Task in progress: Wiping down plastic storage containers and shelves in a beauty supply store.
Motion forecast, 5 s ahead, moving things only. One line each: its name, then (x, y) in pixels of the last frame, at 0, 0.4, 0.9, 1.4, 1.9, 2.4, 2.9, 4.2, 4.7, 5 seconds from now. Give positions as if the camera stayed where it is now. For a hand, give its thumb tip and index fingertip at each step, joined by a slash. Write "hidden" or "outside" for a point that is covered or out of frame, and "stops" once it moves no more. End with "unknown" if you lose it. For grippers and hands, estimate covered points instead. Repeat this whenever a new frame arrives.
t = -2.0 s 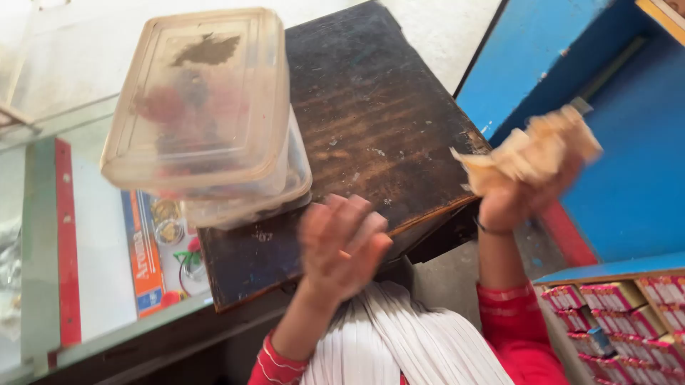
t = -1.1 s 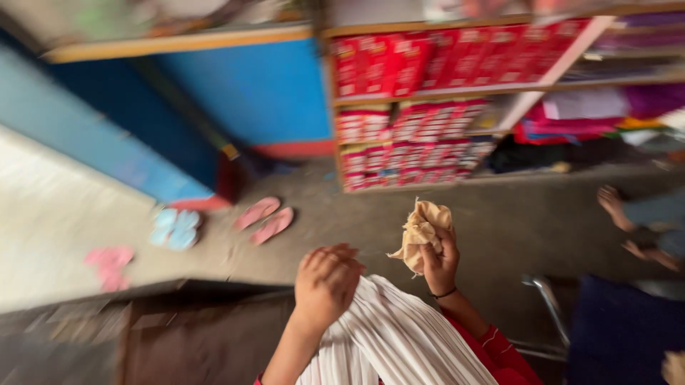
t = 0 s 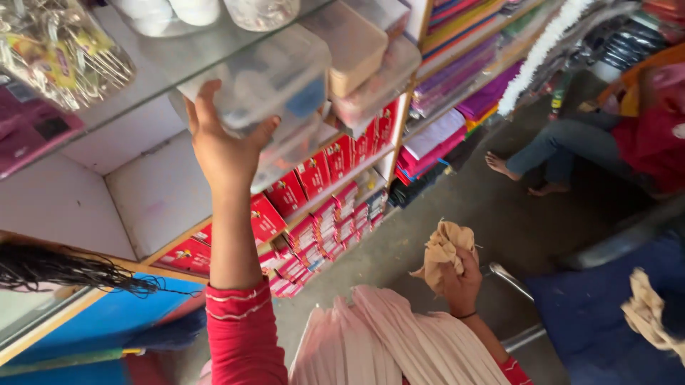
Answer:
crumpled beige cloth: (446, 252) (428, 219) (373, 200) (268, 367) outside hidden hidden hidden hidden outside
small clear lidded box of hair bands: (260, 83) (266, 96) (286, 285) outside hidden hidden outside hidden hidden hidden
left hand: (275, 120)/(213, 80) (287, 152)/(223, 119) (362, 326)/(309, 350) outside outside outside outside outside outside outside
right hand: (444, 258)/(449, 247) (429, 227)/(431, 213) (384, 199)/(372, 187) (288, 361)/(275, 360) outside outside unknown

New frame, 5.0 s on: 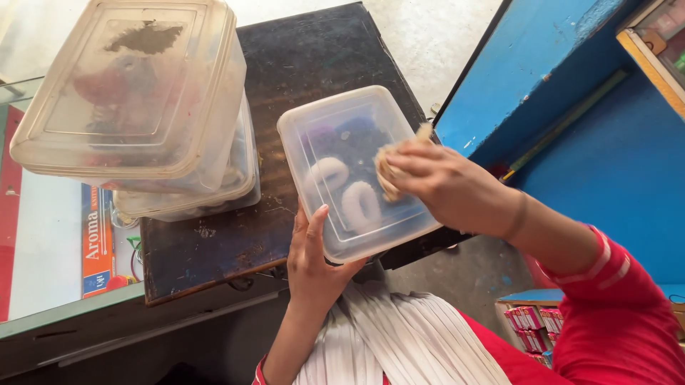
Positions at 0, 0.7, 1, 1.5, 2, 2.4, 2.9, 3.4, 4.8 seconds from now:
crumpled beige cloth: (396, 166) (394, 126) (436, 190) (403, 108) (383, 134) (387, 186) (374, 167) (387, 130) (444, 179)
small clear lidded box of hair bands: (359, 174) (357, 170) (353, 171) (344, 154) (323, 156) (325, 166) (322, 161) (324, 161) (346, 140)
left hand: (366, 251)/(324, 206) (362, 242)/(320, 203) (356, 245)/(318, 204) (334, 238)/(290, 195) (360, 232)/(338, 195) (324, 260)/(308, 216) (311, 249)/(293, 208) (323, 250)/(302, 208) (350, 224)/(340, 193)
right hand: (417, 185)/(384, 171) (400, 140)/(382, 128) (441, 206)/(423, 195) (406, 122)/(398, 107) (383, 146)/(380, 123) (386, 218)/(377, 212) (373, 194)/(367, 177) (392, 143)/(385, 122) (455, 171)/(476, 149)

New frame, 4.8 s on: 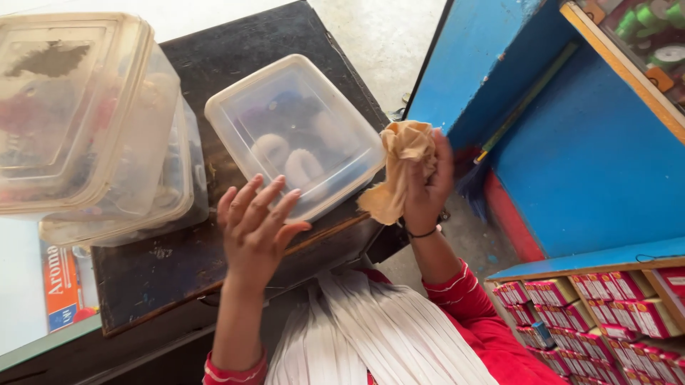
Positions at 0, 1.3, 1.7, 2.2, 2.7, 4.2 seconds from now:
crumpled beige cloth: (402, 166) (373, 175) (354, 196) (369, 169) (358, 182) (349, 183)
small clear lidded box of hair bands: (294, 137) (288, 129) (290, 128) (287, 127) (285, 120) (280, 110)
left hand: (310, 223)/(295, 193) (329, 215)/(317, 186) (327, 214)/(317, 184) (307, 205)/(290, 164) (316, 198)/(296, 161) (320, 172)/(304, 144)
right hand: (412, 157)/(430, 132) (371, 170)/(370, 161) (356, 193)/(349, 186) (379, 157)/(389, 138) (370, 157)/(375, 140) (360, 166)/(361, 145)

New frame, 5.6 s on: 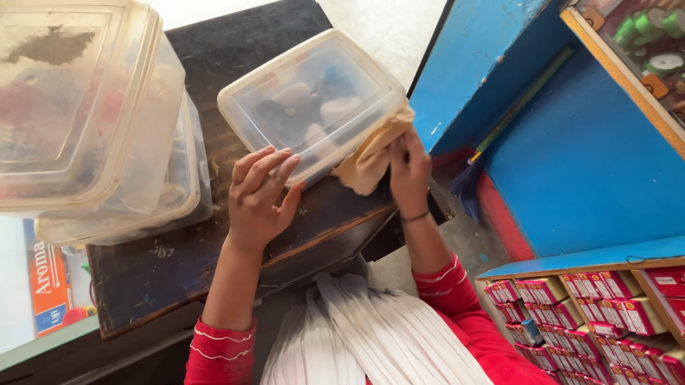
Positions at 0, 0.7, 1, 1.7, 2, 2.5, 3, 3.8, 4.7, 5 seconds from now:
crumpled beige cloth: (374, 152) (362, 144) (325, 178) (343, 156) (339, 159) (374, 116) (395, 106) (372, 146) (326, 172) (377, 143)
small clear lidded box of hair bands: (312, 105) (301, 101) (299, 102) (298, 97) (293, 94) (321, 96) (321, 108) (315, 103) (310, 99) (328, 105)
left hand: (300, 181)/(296, 157) (307, 180)/(305, 158) (310, 179)/(306, 155) (313, 175)/(298, 144) (315, 171)/(303, 140) (231, 135)/(240, 115) (238, 126)/(250, 113) (228, 118)/(251, 117) (212, 105)/(241, 108) (257, 125)/(257, 108)
right hand: (392, 140)/(404, 120) (371, 136)/(374, 129) (324, 194)/(323, 186) (350, 161)/(349, 142) (344, 165)/(343, 131) (380, 139)/(389, 109) (391, 110)/(416, 81) (368, 157)/(381, 123) (331, 200)/(320, 173) (386, 139)/(387, 114)

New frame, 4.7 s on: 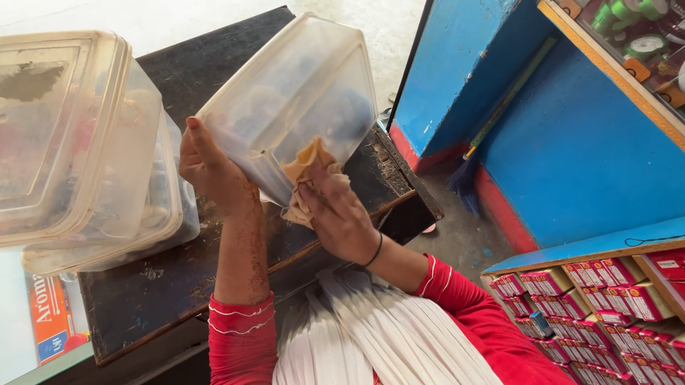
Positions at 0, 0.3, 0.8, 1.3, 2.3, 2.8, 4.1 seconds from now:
crumpled beige cloth: (310, 180) (360, 147) (352, 167) (328, 122) (287, 69) (260, 103) (287, 72)
small clear lidded box of hair bands: (289, 109) (305, 113) (290, 132) (293, 140) stops
left hand: (189, 124)/(220, 123) (233, 139)/(234, 122) (338, 206)/(325, 183) (338, 223)/(280, 171) stops
right hand: (318, 207)/(304, 181) (369, 142)/(368, 118) (374, 176)/(371, 146) (334, 123)/(335, 104) (293, 83)/(286, 85) (276, 114)/(263, 117) (291, 83)/(284, 80)

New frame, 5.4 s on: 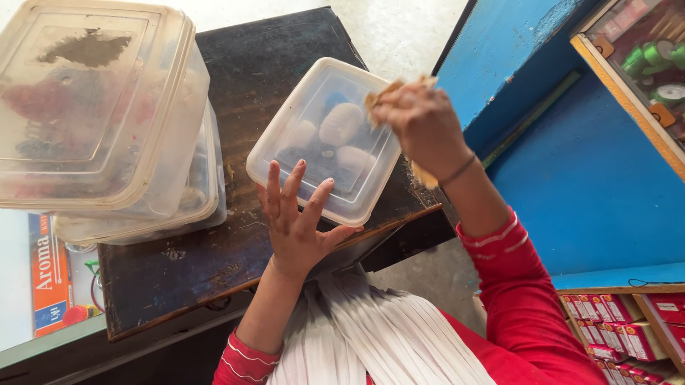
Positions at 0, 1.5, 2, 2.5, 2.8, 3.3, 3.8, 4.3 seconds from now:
crumpled beige cloth: (391, 105) (378, 202) (387, 195) (400, 168) (413, 150) (378, 191) (322, 174) (298, 148)
small clear lidded box of hair bands: (325, 141) (330, 139) (329, 137) (329, 139) (330, 138) (331, 136) (331, 125) (330, 112)
left hand: (360, 227)/(330, 183) (356, 228)/(327, 185) (358, 222)/(329, 184) (362, 226)/(329, 186) (366, 229)/(330, 184) (356, 220)/(321, 172) (347, 207)/(274, 157) (358, 213)/(350, 195)
right hand: (383, 119)/(377, 115) (357, 234)/(349, 228) (370, 215)/(373, 213) (404, 164)/(401, 162) (419, 118)/(417, 114) (363, 233)/(360, 220) (331, 214)/(308, 204) (304, 181)/(294, 180)

